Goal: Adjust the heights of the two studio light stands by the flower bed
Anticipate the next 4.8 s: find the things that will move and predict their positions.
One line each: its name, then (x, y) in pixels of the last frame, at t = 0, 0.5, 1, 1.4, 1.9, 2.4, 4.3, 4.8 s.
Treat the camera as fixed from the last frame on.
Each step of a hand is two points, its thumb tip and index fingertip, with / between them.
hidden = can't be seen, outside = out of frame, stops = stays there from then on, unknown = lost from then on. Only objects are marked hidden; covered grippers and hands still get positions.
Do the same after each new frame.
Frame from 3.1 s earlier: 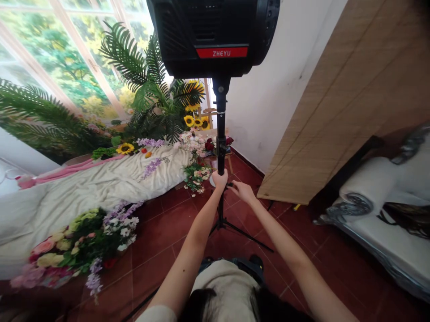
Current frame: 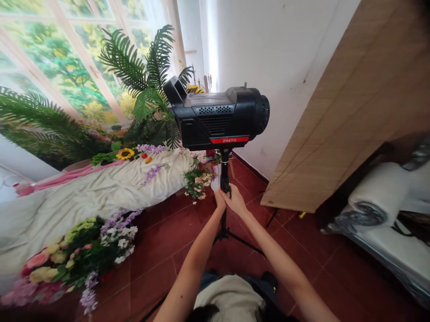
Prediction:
light stand with black ZHEYU studio light: (224, 170) (224, 170) (224, 170) (224, 169) (225, 169) (225, 169) (230, 188) (230, 188)
right hand: (224, 192)/(225, 186) (236, 203)/(236, 194) (237, 202)/(233, 200) (238, 205)/(233, 205) (237, 206)/(232, 199) (235, 202)/(237, 194) (216, 306)/(215, 309) outside

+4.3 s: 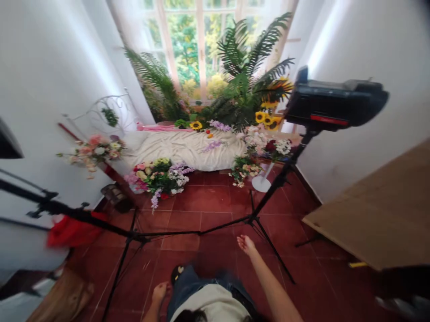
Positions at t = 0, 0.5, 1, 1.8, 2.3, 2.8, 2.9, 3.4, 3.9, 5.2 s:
light stand with black dome lamp: (50, 206) (50, 206) (50, 204) (54, 204) (59, 207) (53, 204) (61, 204) (62, 203) (62, 203) (59, 206)
right hand: (243, 234)/(242, 235) (153, 236)/(153, 239) (114, 240)/(113, 242) unknown

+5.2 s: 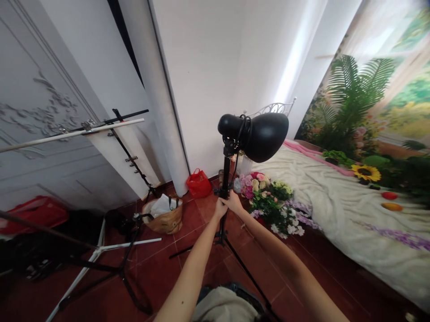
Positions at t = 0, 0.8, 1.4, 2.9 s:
light stand with black dome lamp: (226, 182) (228, 167) (228, 158) (227, 161)
right hand: (221, 198)/(224, 192) (219, 177)/(227, 175) (219, 165)/(226, 161) (230, 195)/(232, 196)

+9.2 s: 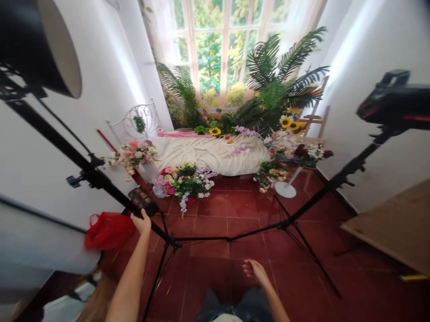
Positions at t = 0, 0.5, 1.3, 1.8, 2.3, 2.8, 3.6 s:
light stand with black ZHEYU studio light: (343, 175) (343, 175) (343, 175) (346, 155) (343, 155) (340, 156) (338, 156)
light stand with black dome lamp: (95, 176) (144, 209) hidden hidden hidden hidden hidden
left hand: (144, 210)/(135, 211) (238, 225)/(233, 225) (368, 152)/(345, 142) (374, 149)/(373, 158) (371, 163)/(361, 165) (374, 161)/(364, 165) (372, 159)/(364, 165)
right hand: (248, 256)/(245, 260) (310, 250)/(307, 253) (371, 226)/(366, 229) (364, 201)/(359, 202) (363, 179)/(353, 181) (366, 173)/(363, 178) (363, 177)/(361, 176)

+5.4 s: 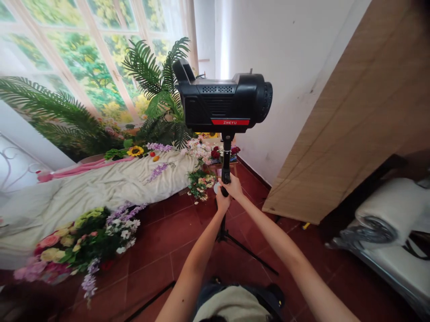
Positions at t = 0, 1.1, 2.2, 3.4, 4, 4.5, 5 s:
light stand with black ZHEYU studio light: (226, 165) (227, 145) stops
right hand: (221, 180)/(223, 179) (222, 165)/(225, 160) (235, 198)/(234, 199) (233, 194)/(234, 200) (234, 198)/(234, 197) (234, 196)/(234, 200) (241, 196)/(236, 205)

